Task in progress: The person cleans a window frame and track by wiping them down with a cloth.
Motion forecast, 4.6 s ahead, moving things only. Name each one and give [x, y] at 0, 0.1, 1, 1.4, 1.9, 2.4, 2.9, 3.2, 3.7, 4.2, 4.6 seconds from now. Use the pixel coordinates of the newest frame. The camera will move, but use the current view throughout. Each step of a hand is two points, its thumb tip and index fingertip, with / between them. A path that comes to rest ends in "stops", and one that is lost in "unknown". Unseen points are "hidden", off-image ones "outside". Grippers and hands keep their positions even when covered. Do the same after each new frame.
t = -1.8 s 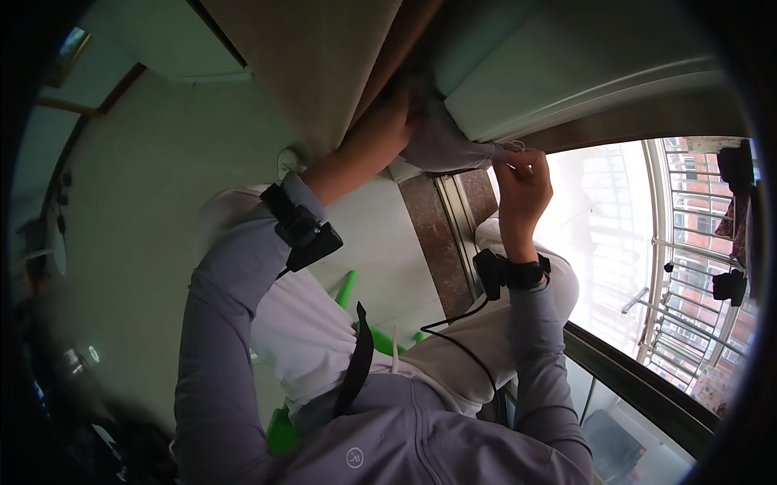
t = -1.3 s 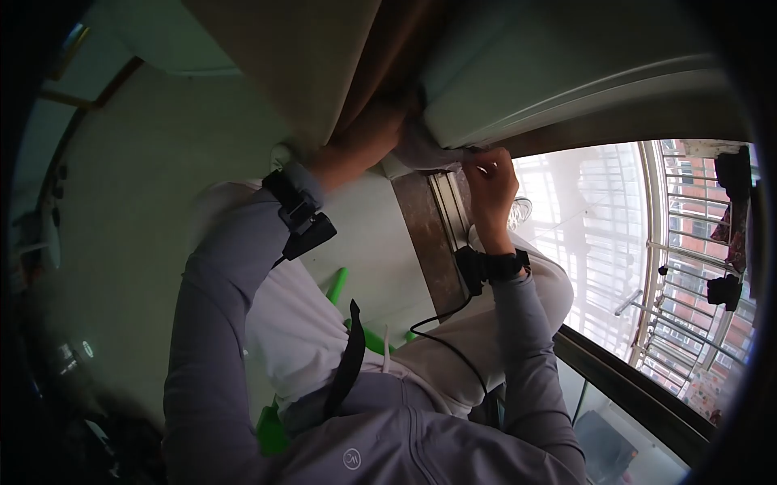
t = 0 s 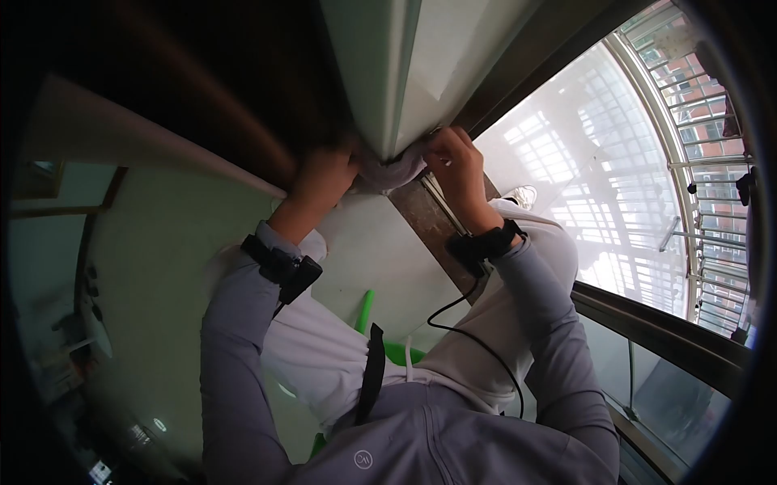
light purple cleaning cloth: [391, 171] [383, 180] [385, 177] [386, 171] [388, 170] [383, 172] [379, 171] [379, 173] [398, 173] [407, 167] [442, 164]
left hand: [353, 163]/[350, 148] [357, 168]/[356, 153] [364, 162]/[363, 152] [367, 161]/[361, 146] [368, 157]/[363, 147] [363, 158]/[361, 148] [363, 153]/[359, 145] [362, 156]/[363, 144] [378, 163]/[378, 156] [383, 171]/[379, 164] [409, 188]/[413, 172]
right hand: [428, 153]/[431, 146] [416, 165]/[419, 159] [400, 167]/[409, 158] [405, 157]/[415, 152] [408, 156]/[418, 149] [402, 161]/[409, 156] [400, 160]/[408, 154] [402, 163]/[406, 157] [418, 157]/[419, 153] [422, 150]/[428, 146] [466, 144]/[467, 112]

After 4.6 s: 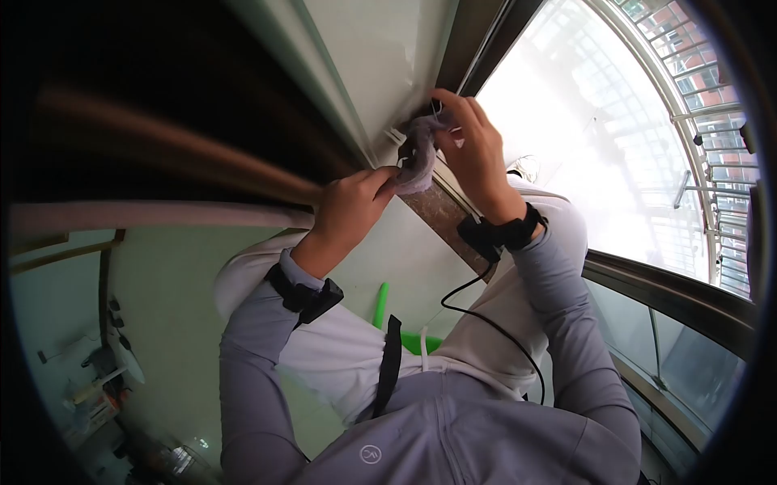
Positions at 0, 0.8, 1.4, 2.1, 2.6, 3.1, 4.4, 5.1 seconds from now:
light purple cleaning cloth: [419, 152] [445, 101] [443, 105] [437, 112] [436, 113] [430, 127] [468, 96] [450, 121]
left hand: [392, 181]/[393, 165] [443, 146]/[426, 105] [437, 145]/[424, 125] [438, 155]/[423, 122] [429, 148]/[422, 118] [433, 164]/[419, 137] [462, 165]/[457, 114] [445, 171]/[442, 133]
right hand: [440, 128]/[433, 95] [449, 111]/[479, 83] [455, 118]/[470, 101] [450, 119]/[463, 102] [442, 121]/[460, 108] [432, 142]/[448, 111] [469, 102]/[483, 98] [451, 122]/[466, 116]

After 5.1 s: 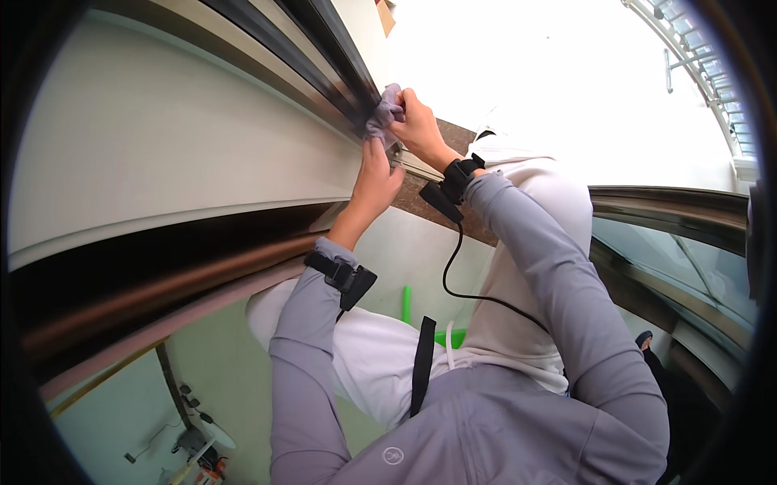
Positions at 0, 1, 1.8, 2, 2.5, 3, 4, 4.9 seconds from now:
light purple cleaning cloth: [385, 115] [394, 145] [352, 110] [334, 108] [345, 154] [377, 177] [272, 187] [262, 202]
left hand: [402, 164]/[383, 130] [403, 160]/[389, 151] [326, 165]/[314, 147] [278, 226]/[261, 184] [318, 186]/[323, 181] [352, 189]/[368, 187] [252, 231]/[232, 196] [246, 206]/[224, 203]
right hand: [387, 115]/[398, 102] [395, 146]/[400, 138] [353, 123]/[351, 97] [326, 147]/[340, 87] [335, 178]/[334, 149] [374, 188]/[376, 169] [282, 206]/[281, 150] [272, 205]/[254, 181]

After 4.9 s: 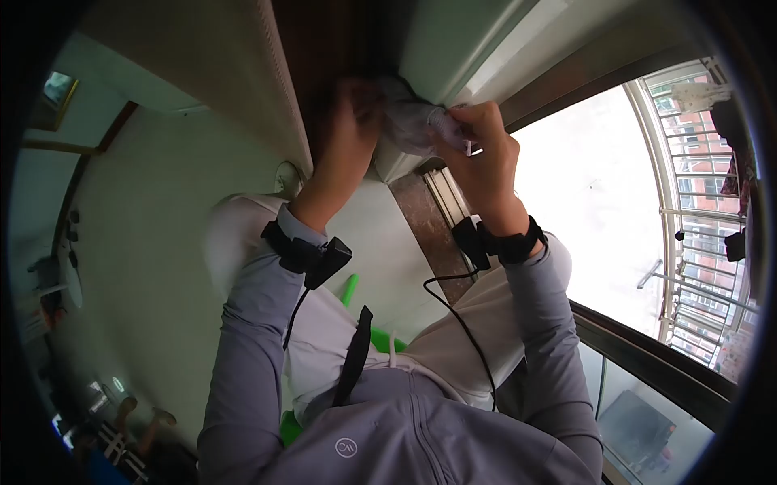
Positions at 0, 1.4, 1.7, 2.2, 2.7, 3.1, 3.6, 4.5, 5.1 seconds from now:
light purple cleaning cloth: [415, 121] [441, 135] [416, 149] [409, 147] [412, 142] [416, 138] [418, 134] [412, 127] [415, 144]
left hand: [382, 106]/[368, 84] [410, 138]/[398, 126] [396, 144]/[388, 136] [389, 140]/[388, 135] [388, 135]/[385, 127] [389, 134]/[388, 122] [390, 130]/[388, 120] [385, 122]/[385, 107] [390, 125]/[393, 116]
right hand: [429, 134]/[452, 109] [454, 137]/[467, 132] [431, 153]/[442, 145] [422, 149]/[435, 146] [424, 139]/[441, 142] [430, 138]/[446, 139] [434, 134]/[453, 128] [427, 125]/[447, 125] [428, 143]/[442, 136]

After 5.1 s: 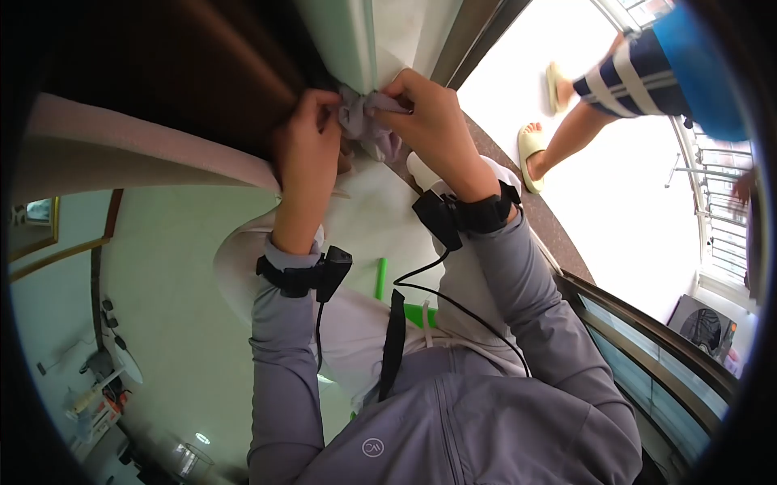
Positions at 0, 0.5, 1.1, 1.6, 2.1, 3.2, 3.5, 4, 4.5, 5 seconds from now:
light purple cleaning cloth: [368, 119] [376, 101] [378, 108] [375, 107] [356, 106] [362, 95] [371, 119] [373, 107] [372, 116] [376, 120]
left hand: [335, 111]/[335, 100] [343, 105]/[330, 98] [339, 109]/[330, 103] [339, 99]/[321, 89] [339, 108]/[311, 74] [347, 111]/[312, 64] [359, 136]/[339, 94] [361, 121]/[330, 86] [352, 119]/[331, 90] [358, 122]/[340, 107]
right hand: [380, 113]/[391, 100] [397, 89]/[407, 74] [397, 96]/[408, 83] [405, 86]/[416, 75] [391, 98]/[396, 82] [389, 97]/[400, 81] [390, 118]/[398, 105] [395, 93]/[403, 85] [398, 98]/[405, 92] [402, 98]/[406, 91]

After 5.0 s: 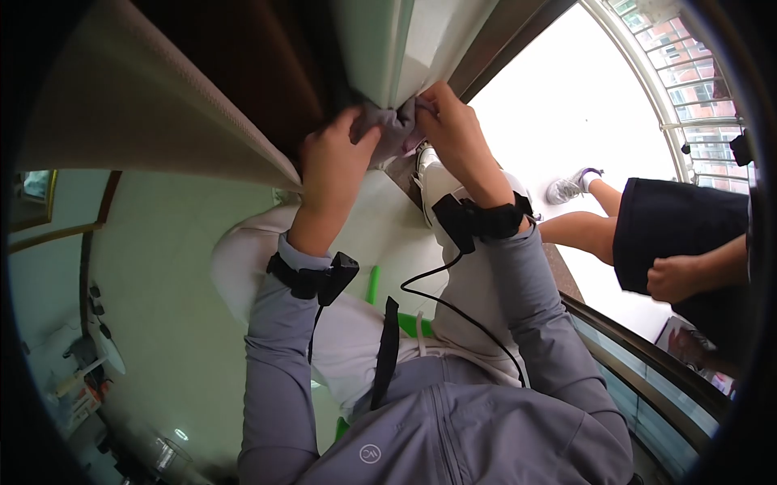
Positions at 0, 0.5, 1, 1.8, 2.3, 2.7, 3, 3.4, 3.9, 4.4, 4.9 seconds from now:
light purple cleaning cloth: [391, 129] [438, 103] [443, 105] [469, 127] [486, 128] [481, 119] [482, 93] [459, 102] [457, 105] [496, 80] [487, 78]
left hand: [374, 129]/[357, 112] [413, 138]/[401, 111] [430, 153]/[427, 116] [463, 175]/[432, 141] [474, 174]/[474, 165] [455, 161]/[454, 138] [451, 125]/[452, 85] [442, 140]/[448, 97] [447, 145]/[448, 100] [472, 134]/[489, 95] [465, 138]/[477, 96]
right hand: [418, 110]/[422, 103] [458, 76]/[464, 58] [456, 77]/[460, 65] [500, 115]/[508, 106] [503, 117]/[507, 105] [511, 109]/[512, 94] [519, 93]/[528, 68] [462, 100]/[479, 84] [463, 100]/[475, 92] [510, 80]/[528, 75] [499, 73]/[518, 77]

